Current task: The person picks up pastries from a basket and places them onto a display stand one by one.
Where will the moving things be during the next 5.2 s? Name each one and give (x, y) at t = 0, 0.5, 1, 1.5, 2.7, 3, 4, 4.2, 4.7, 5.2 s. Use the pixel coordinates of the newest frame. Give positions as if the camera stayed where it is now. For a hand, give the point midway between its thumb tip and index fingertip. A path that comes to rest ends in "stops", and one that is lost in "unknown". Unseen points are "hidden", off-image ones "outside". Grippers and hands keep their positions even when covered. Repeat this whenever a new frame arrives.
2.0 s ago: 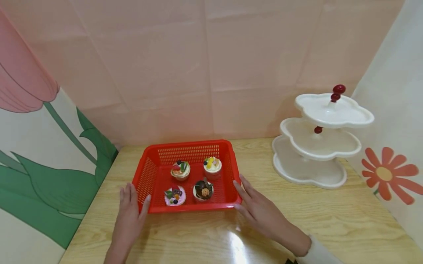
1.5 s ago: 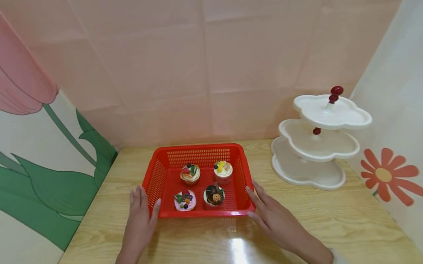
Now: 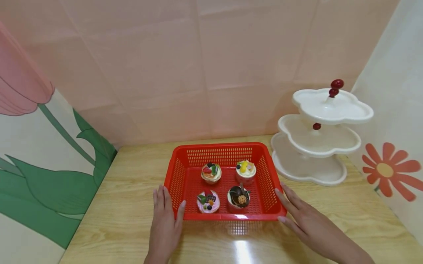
cream dessert cup with yellow fruit: (245, 171) (245, 172) (245, 172) (245, 172) (244, 171) (244, 171) (242, 169) (242, 165) (253, 155) (278, 145)
right hand: (284, 206) (284, 204) (279, 182) (267, 170) (255, 175) (255, 176) (251, 170) (251, 166) (261, 156) (287, 145)

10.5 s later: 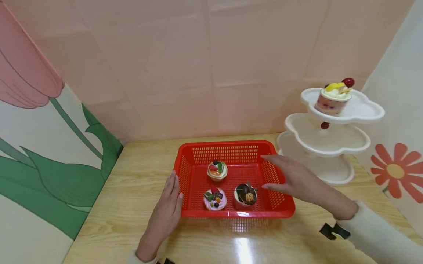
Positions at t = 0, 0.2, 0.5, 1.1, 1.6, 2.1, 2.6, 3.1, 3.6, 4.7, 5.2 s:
chocolate dessert cup with cookie: (245, 196) (245, 196) (245, 196) (245, 195) (243, 194) (242, 194) (241, 192) (241, 180) (243, 174) (267, 159) (284, 148)
right hand: (270, 172) (264, 182) (259, 191) (254, 196) (253, 196) (250, 196) (250, 195) (250, 181) (252, 175) (275, 161) (293, 151)

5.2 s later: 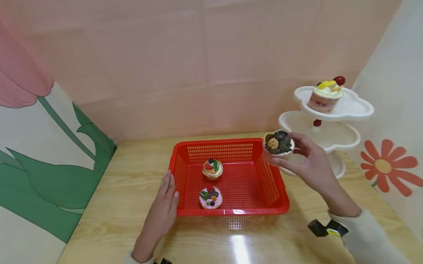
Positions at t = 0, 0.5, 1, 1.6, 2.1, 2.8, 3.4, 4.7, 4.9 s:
chocolate dessert cup with cookie: (278, 146) (300, 134) (327, 122) (351, 107) (367, 98) (364, 95) (360, 96) stops
right hand: (287, 148) (309, 136) (336, 124) (359, 109) (379, 99) (376, 93) (368, 95) (392, 101) (391, 105)

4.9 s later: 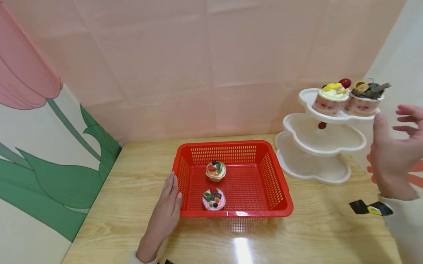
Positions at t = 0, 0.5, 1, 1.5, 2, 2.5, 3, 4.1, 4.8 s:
right hand: (398, 108) (328, 128) (287, 139) (256, 142) (238, 142) (228, 154) (226, 165) (224, 172) (221, 171)

